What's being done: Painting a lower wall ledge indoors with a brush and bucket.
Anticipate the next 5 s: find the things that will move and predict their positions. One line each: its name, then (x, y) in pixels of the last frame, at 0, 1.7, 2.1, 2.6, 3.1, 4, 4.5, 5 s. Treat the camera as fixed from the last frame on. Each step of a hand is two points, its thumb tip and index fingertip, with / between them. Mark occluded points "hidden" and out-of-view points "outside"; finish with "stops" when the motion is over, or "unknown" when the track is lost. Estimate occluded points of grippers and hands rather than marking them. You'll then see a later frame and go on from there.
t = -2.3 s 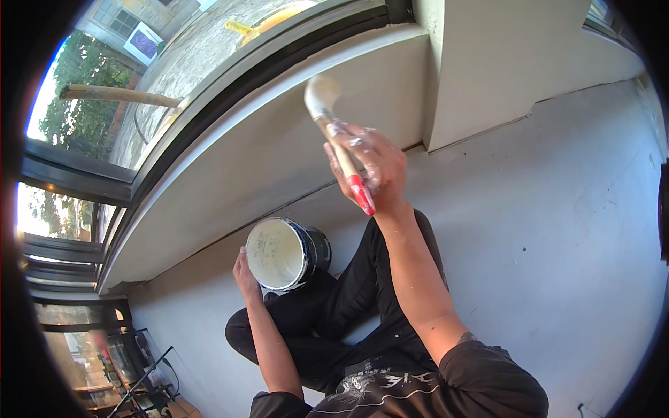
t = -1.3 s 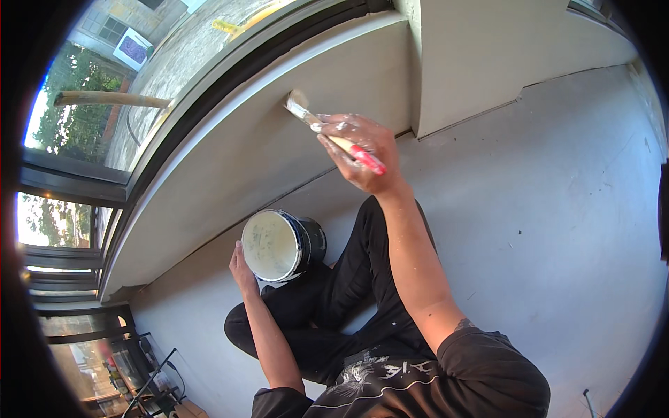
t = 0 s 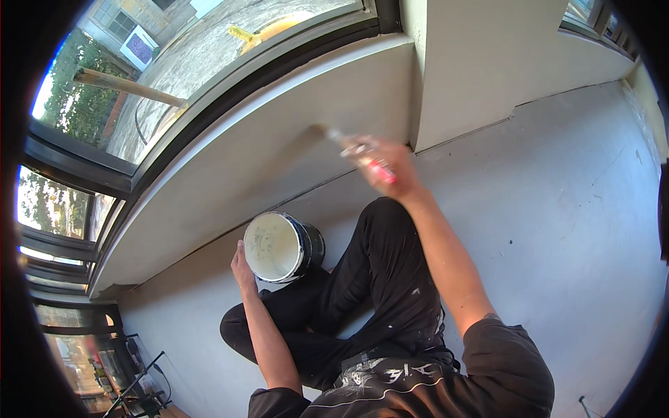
wooden paintbrush with red handle tip: (353, 150) (356, 164) (351, 158) (411, 157) (334, 191) (377, 176) (414, 152) (422, 157)
right hand: (358, 162)/(350, 151) (360, 176)/(349, 167) (364, 173)/(351, 163) (410, 171)/(406, 160) (342, 201)/(329, 197) (385, 188)/(379, 181) (415, 164)/(416, 155) (423, 161)/(425, 153)

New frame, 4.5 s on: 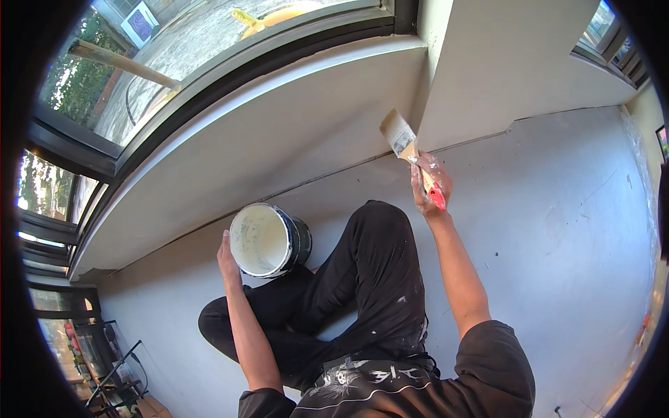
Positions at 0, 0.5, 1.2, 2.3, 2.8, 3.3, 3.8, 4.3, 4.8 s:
wooden paintbrush with red handle tip: (412, 157) (419, 163) (413, 164) (435, 186) (436, 175) (403, 159) (331, 177) (333, 168) (360, 161)
dark paint bucket with white interior: (269, 240) (269, 240) (267, 242) (270, 239) (250, 246) (225, 255) stops
left hand: (225, 231)/(236, 233) (226, 231)/(237, 232) (223, 233)/(235, 234) (229, 233)/(231, 234) (215, 257)/(214, 259) (197, 270)/(200, 275) stops
right hand: (411, 169)/(414, 159) (420, 167)/(422, 159) (411, 155)/(412, 154) (440, 194)/(435, 179) (432, 188)/(442, 181) (396, 160)/(404, 159) (316, 189)/(325, 187) (332, 181)/(337, 161) (352, 174)/(358, 174)

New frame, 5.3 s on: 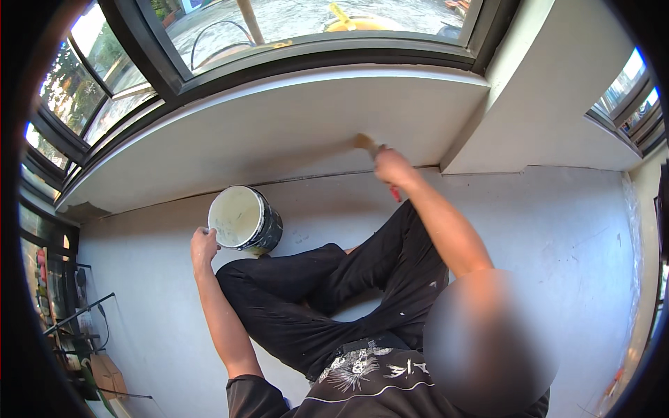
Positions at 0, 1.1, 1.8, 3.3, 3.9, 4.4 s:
wooden paintbrush with red handle tip: (377, 160) (404, 160) (401, 159) (426, 149) (403, 141) (464, 167)
right hand: (377, 169)/(383, 156) (396, 157)/(401, 162) (392, 152)/(400, 161) (421, 155)/(428, 163) (404, 148)/(413, 144) (467, 178)/(467, 174)

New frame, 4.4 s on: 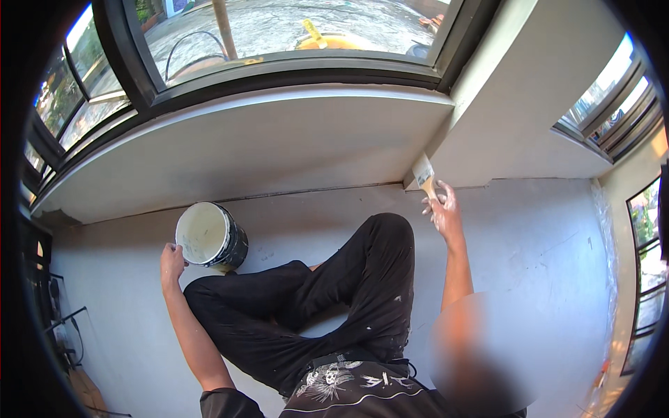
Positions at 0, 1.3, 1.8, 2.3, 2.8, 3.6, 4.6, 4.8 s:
wooden paintbrush with red handle tip: (428, 183) (461, 128) (408, 165) (390, 182) (316, 175) (264, 155) (319, 155) (305, 155)
left hand: (177, 245)/(178, 250) (175, 245)/(176, 250) (163, 234)/(159, 235) (243, 220)/(242, 233) (309, 187)/(307, 169) (260, 162)/(252, 151) (327, 157)/(317, 151) (310, 157)/(300, 153)
right hand: (431, 194)/(431, 190) (461, 153)/(467, 135) (413, 185)/(418, 174) (390, 213)/(390, 203) (314, 192)/(310, 189) (283, 258)/(281, 247) (279, 238)/(275, 235) (279, 255)/(276, 251)

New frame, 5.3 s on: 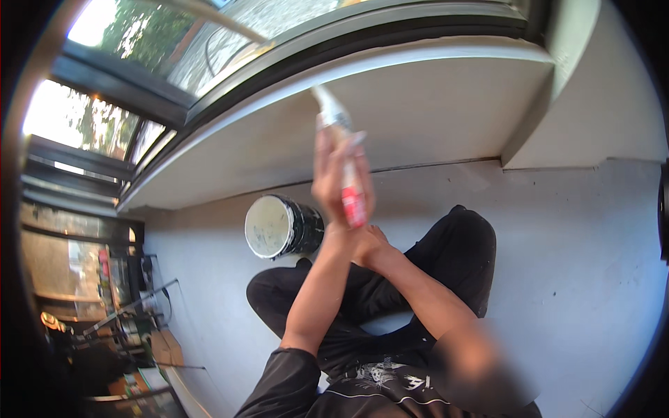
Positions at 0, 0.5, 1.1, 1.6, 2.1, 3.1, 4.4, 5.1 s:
wooden paintbrush with red handle tip: (342, 149) (285, 170) (336, 155) (395, 148) (402, 133) (365, 153) (565, 69) (489, 16)
left hand: (352, 148)/(351, 136) (296, 167)/(297, 156) (348, 160)/(351, 149) (409, 152)/(418, 143) (410, 141)/(421, 134) (378, 158)/(383, 148) (322, 214)/(319, 208) (344, 221)/(342, 215)
right hand: (344, 241)/(346, 238) (356, 244)/(354, 236) (351, 250)/(350, 241) (348, 243)/(347, 226) (341, 242)/(342, 237) (339, 240)/(338, 236) (547, 88)/(544, 68) (487, 39)/(478, 23)

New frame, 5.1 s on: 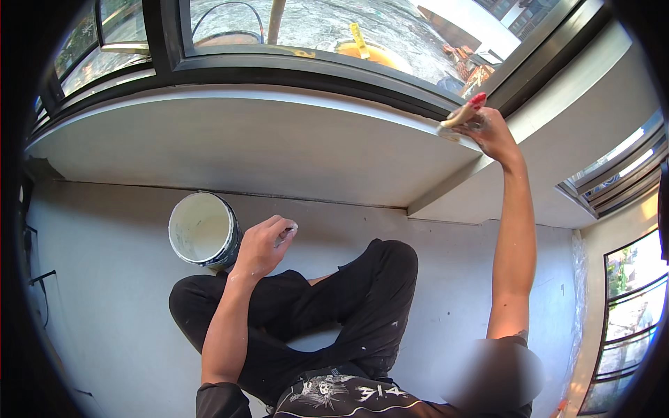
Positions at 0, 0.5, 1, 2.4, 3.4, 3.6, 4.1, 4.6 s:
wooden paintbrush with red handle tip: (461, 116) (478, 128) (514, 185) (602, 128) (583, 144) (509, 181) (443, 239) (438, 239)
left hand: (292, 234)/(291, 228) (292, 237)/(291, 231) (292, 238)/(291, 233) (278, 239)/(275, 237) (281, 248)/(276, 249) stops
right hand: (453, 129)/(451, 117) (471, 128)/(473, 125) (505, 186)/(509, 177) (593, 137)/(598, 126) (575, 150)/(580, 141) (507, 182)/(512, 175) (437, 239)/(441, 233) (444, 236)/(444, 233)

